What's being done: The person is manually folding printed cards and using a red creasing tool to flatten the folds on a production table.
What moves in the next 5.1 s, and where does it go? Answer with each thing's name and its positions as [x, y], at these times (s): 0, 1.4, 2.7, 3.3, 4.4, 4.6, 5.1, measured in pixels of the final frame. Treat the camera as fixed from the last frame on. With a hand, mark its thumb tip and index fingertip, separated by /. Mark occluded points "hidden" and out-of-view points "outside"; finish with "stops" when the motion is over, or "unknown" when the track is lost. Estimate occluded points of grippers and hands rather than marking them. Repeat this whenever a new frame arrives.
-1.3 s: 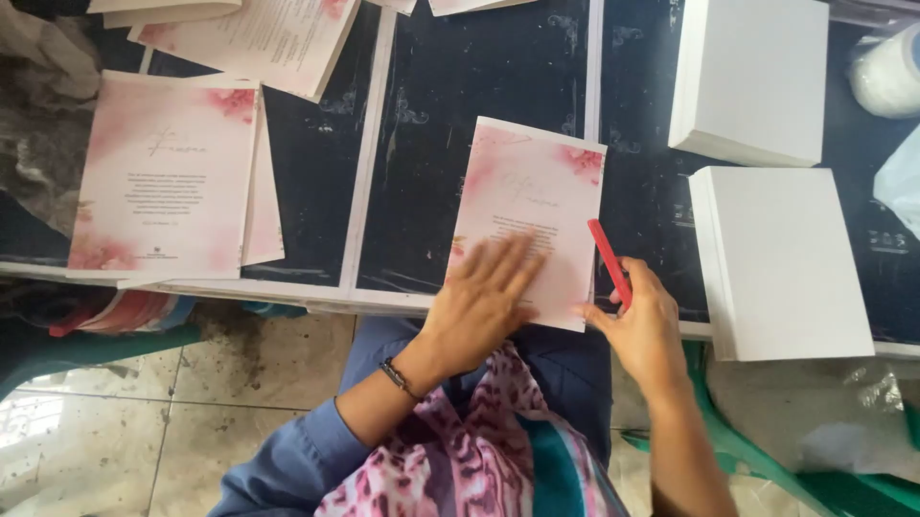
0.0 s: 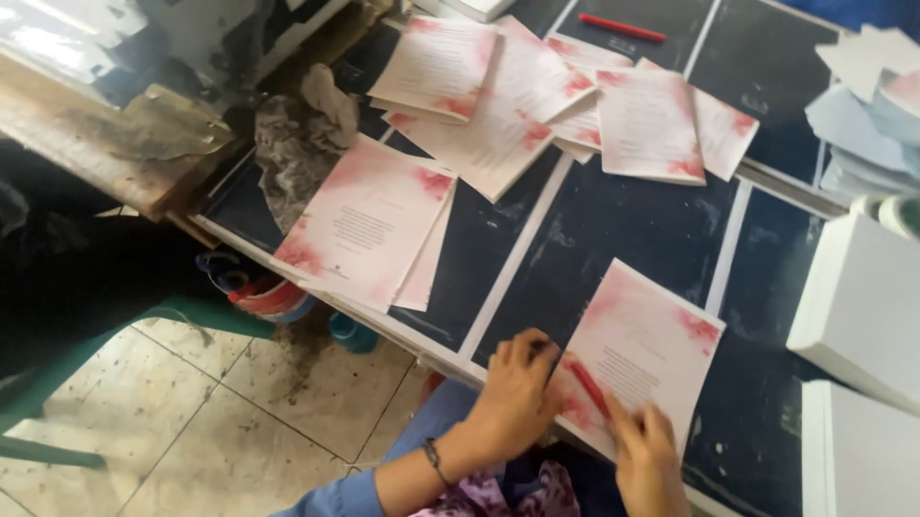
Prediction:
red creasing tool: [594, 392] [585, 147] [746, 469] outside [788, 476] [764, 450] [746, 426]
pink floral folded card: [632, 359] [375, 239] stops
pink floral folded card: [651, 125] [637, 108] [614, 356] [611, 365] [602, 350] [595, 346] [594, 349]
white insert sheet: [870, 460] [870, 460] [870, 460] [903, 516] [709, 391] [695, 389] [699, 391]
left hand: [562, 395]/[557, 352] [339, 255]/[330, 223] [461, 354]/[473, 333] [459, 357]/[473, 348] [578, 419]/[590, 392] [572, 420]/[589, 388] [547, 472]/[561, 441]
right hand: [621, 428]/[608, 394] [594, 155]/[593, 145] [728, 496]/[737, 516] outside [730, 451]/[754, 436] [710, 447]/[738, 439] [699, 447]/[727, 445]

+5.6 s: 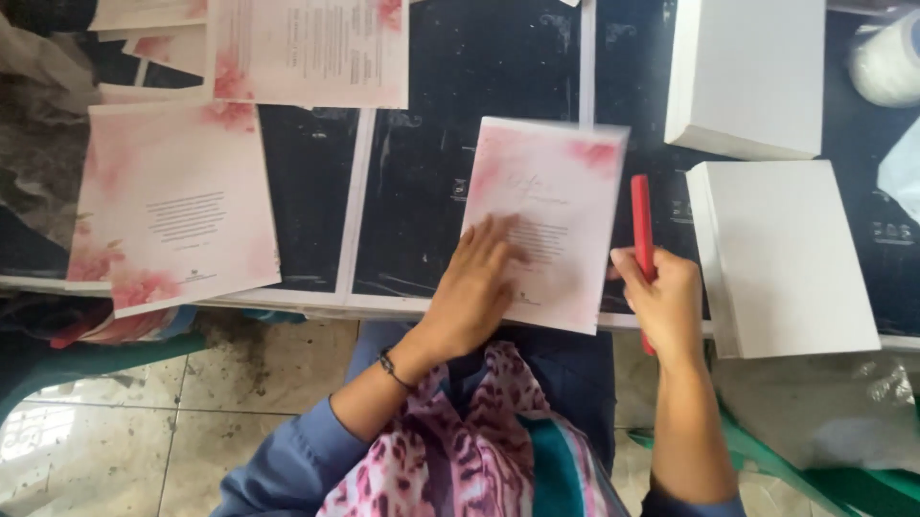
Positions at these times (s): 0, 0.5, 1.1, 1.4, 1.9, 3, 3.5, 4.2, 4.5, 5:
red creasing tool: [644, 258] [585, 247] [465, 271] [599, 125] outside [518, 242] [558, 310] [720, 260] [887, 259] [801, 319]
pink floral folded card: [543, 224] [531, 220] [530, 224] [526, 225] [155, 174] [143, 209] stops
pink floral folded card: outside outside outside outside outside [514, 200] [543, 247] [507, 235] [514, 231] [493, 227]
white insert sheet: [791, 258] [791, 258] [791, 258] [791, 258] [791, 258] [791, 258] [791, 258] [791, 258] [783, 260] [708, 232]
left hand: [514, 288]/[524, 260] [547, 384]/[571, 343] [507, 340]/[503, 332] [539, 333]/[558, 273] [149, 304]/[139, 301] [398, 247]/[372, 204] [496, 334]/[482, 320] [383, 295]/[371, 252] [380, 277]/[352, 225] [501, 292]/[505, 270]
right hand: [611, 255]/[614, 265] [595, 279]/[582, 246] [498, 257]/[497, 266] [618, 149]/[613, 119] [506, 28]/[515, 17] [535, 263]/[545, 266] [572, 332]/[572, 309] [691, 297]/[710, 293] [826, 283]/[868, 297] [747, 299]/[776, 278]

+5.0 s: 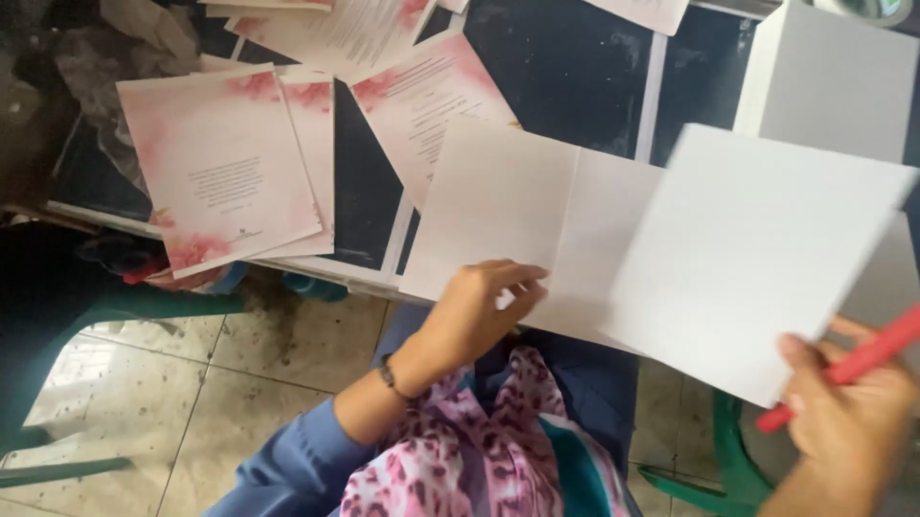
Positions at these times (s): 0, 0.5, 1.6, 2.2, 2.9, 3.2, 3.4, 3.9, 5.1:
red creasing tool: [848, 366] [754, 312] [714, 280] [704, 301] [637, 182] [613, 140] [527, 263] [580, 284] [440, 181]
pink floral folded card: [539, 230] [539, 236] [546, 236] [619, 245] [618, 236] [607, 245] [617, 243] [613, 242] [223, 173]
pink floral folded card: [424, 108] [424, 108] [424, 108] [424, 108] [424, 108] [424, 108] [424, 108] [424, 108] [423, 126]
white insert sheet: [759, 261] [648, 251] [625, 258] hidden hidden hidden hidden hidden hidden
left hand: [540, 292]/[546, 272] [543, 305]/[546, 284] [478, 355]/[482, 308] [611, 331]/[617, 262] [594, 395]/[626, 363] [583, 380]/[615, 356] [506, 329]/[515, 306] [532, 289]/[540, 255] [319, 249]/[321, 220]
right hand: [791, 338]/[825, 321] [692, 304]/[715, 288] [671, 309]/[698, 295] [658, 340]/[703, 304] [625, 314]/[599, 291] [638, 172]/[627, 152] [586, 293]/[586, 251] [619, 306]/[603, 271] [445, 223]/[463, 204]

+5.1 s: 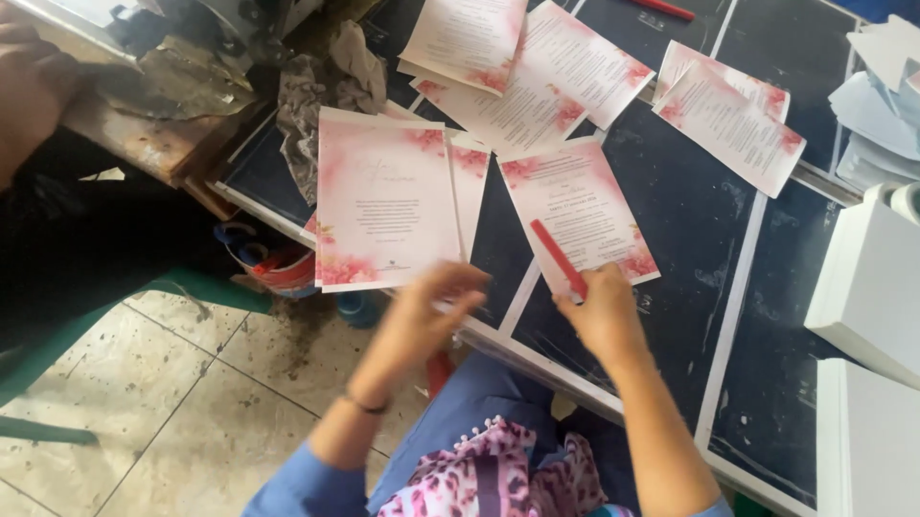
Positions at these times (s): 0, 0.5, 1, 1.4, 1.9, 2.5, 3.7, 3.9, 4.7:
red creasing tool: [562, 263] [548, 290] [586, 301] [814, 417] outside outside [782, 433] [769, 407] [757, 393]
pink floral folded card: [578, 218] [577, 218] [591, 259] [672, 310] [644, 336] [667, 339] [631, 332] [638, 330] [703, 344]
white insert sheet: [880, 445] [880, 445] [880, 445] [880, 445] [881, 471] [879, 416] [697, 365] [683, 362] [712, 365]
left hand: [479, 301]/[487, 276] [534, 309]/[532, 284] [566, 327]/[549, 276] [502, 311]/[520, 293] [501, 333]/[510, 322] [614, 362]/[623, 348] [620, 394]/[624, 368] [618, 392]/[630, 374] [659, 376]/[656, 384]
right hand: [557, 301]/[576, 289] [559, 306]/[565, 296] [593, 327]/[600, 289] [784, 437]/[791, 429] [910, 509]/outside outside [730, 425]/[754, 414] [721, 420]/[747, 411] [728, 412]/[741, 413]

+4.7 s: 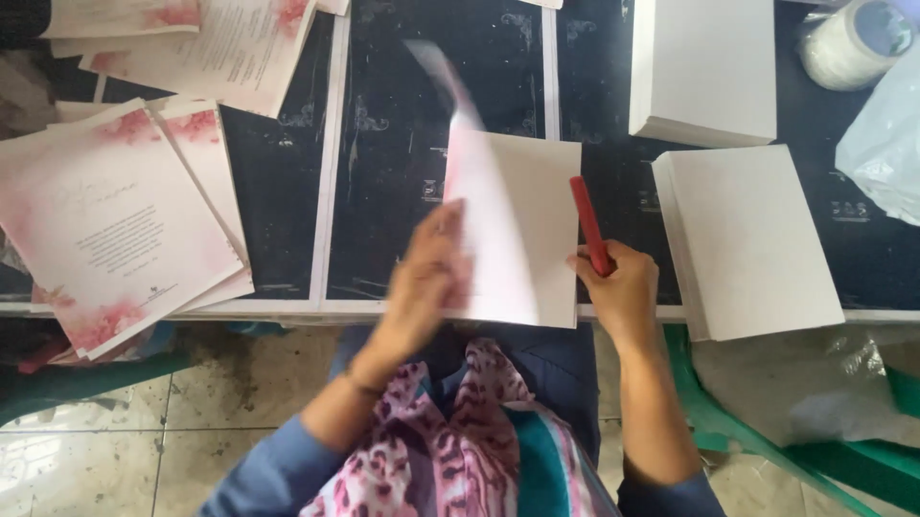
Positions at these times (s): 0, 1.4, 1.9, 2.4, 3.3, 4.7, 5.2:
red creasing tool: [591, 230] [541, 155] [566, 206] [318, 106] [316, 127] [395, 299] [427, 315]
pink floral folded card: [496, 215] [502, 229] [517, 223] [89, 244] [127, 249] stops
pink floral folded card: [216, 55] [216, 55] [216, 55] [216, 55] [258, 75] [396, 260] [418, 267]
left hand: [446, 277]/[462, 281] [486, 353]/[509, 326] [446, 283]/[427, 242] outside [146, 279]/[140, 251] [395, 328]/[387, 321] [404, 336]/[398, 329]
right hand: [573, 261]/[585, 255] [562, 184]/[538, 157] [593, 232]/[581, 200] [328, 133]/[327, 118] [320, 138]/[341, 138] [380, 346]/[386, 328] [402, 345]/[407, 329]

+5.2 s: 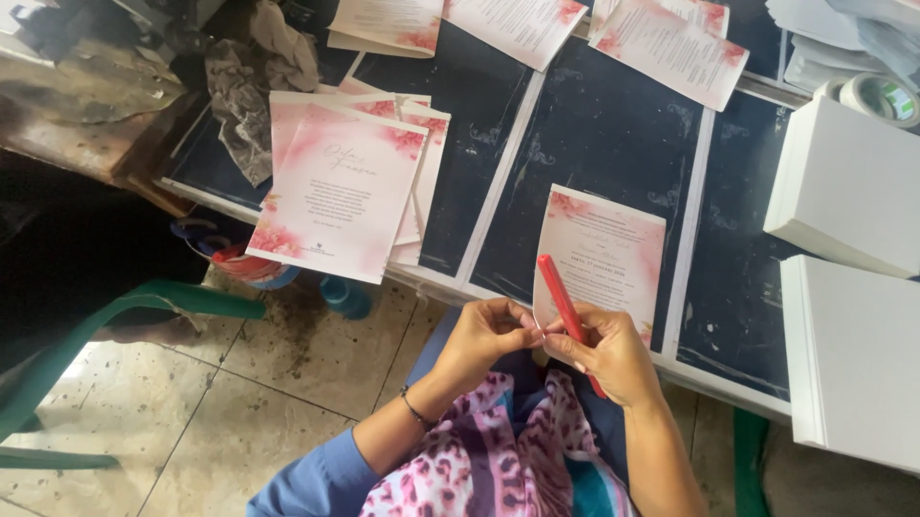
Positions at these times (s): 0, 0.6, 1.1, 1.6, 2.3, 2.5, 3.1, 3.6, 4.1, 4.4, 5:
red creasing tool: [569, 323] [583, 333] [670, 317] [722, 359] outside [857, 439] [778, 337] [739, 319] [730, 307] [704, 298] [711, 312]
pink floral folded card: [598, 273] [616, 281] [631, 297] [599, 267] [618, 260] [606, 251] [582, 257] [598, 257] [592, 259] [658, 247] [649, 262]
white insert sheet: [865, 362] [865, 362] [865, 362] [865, 362] [905, 352] [782, 305] [675, 280] [657, 288] [656, 284] hidden hidden
left hand: [546, 333]/[537, 327] [558, 341]/[550, 333] [539, 331]/[537, 322] [449, 296]/[464, 273] [514, 278]/[524, 257] [583, 304]/[593, 286] [571, 318]/[577, 302] [570, 326]/[583, 302] [512, 352]/[514, 311] [587, 278]/[593, 263] [644, 329]/[642, 269]
right hand: [538, 342]/[546, 330] [556, 350]/[564, 340] [652, 344]/[660, 341] [717, 385]/[726, 388] outside [847, 388]/[857, 387] [718, 323]/[738, 313] [698, 333]/[725, 317] [693, 332]/[716, 317] [686, 307]/[695, 302] [677, 351]/[706, 311]

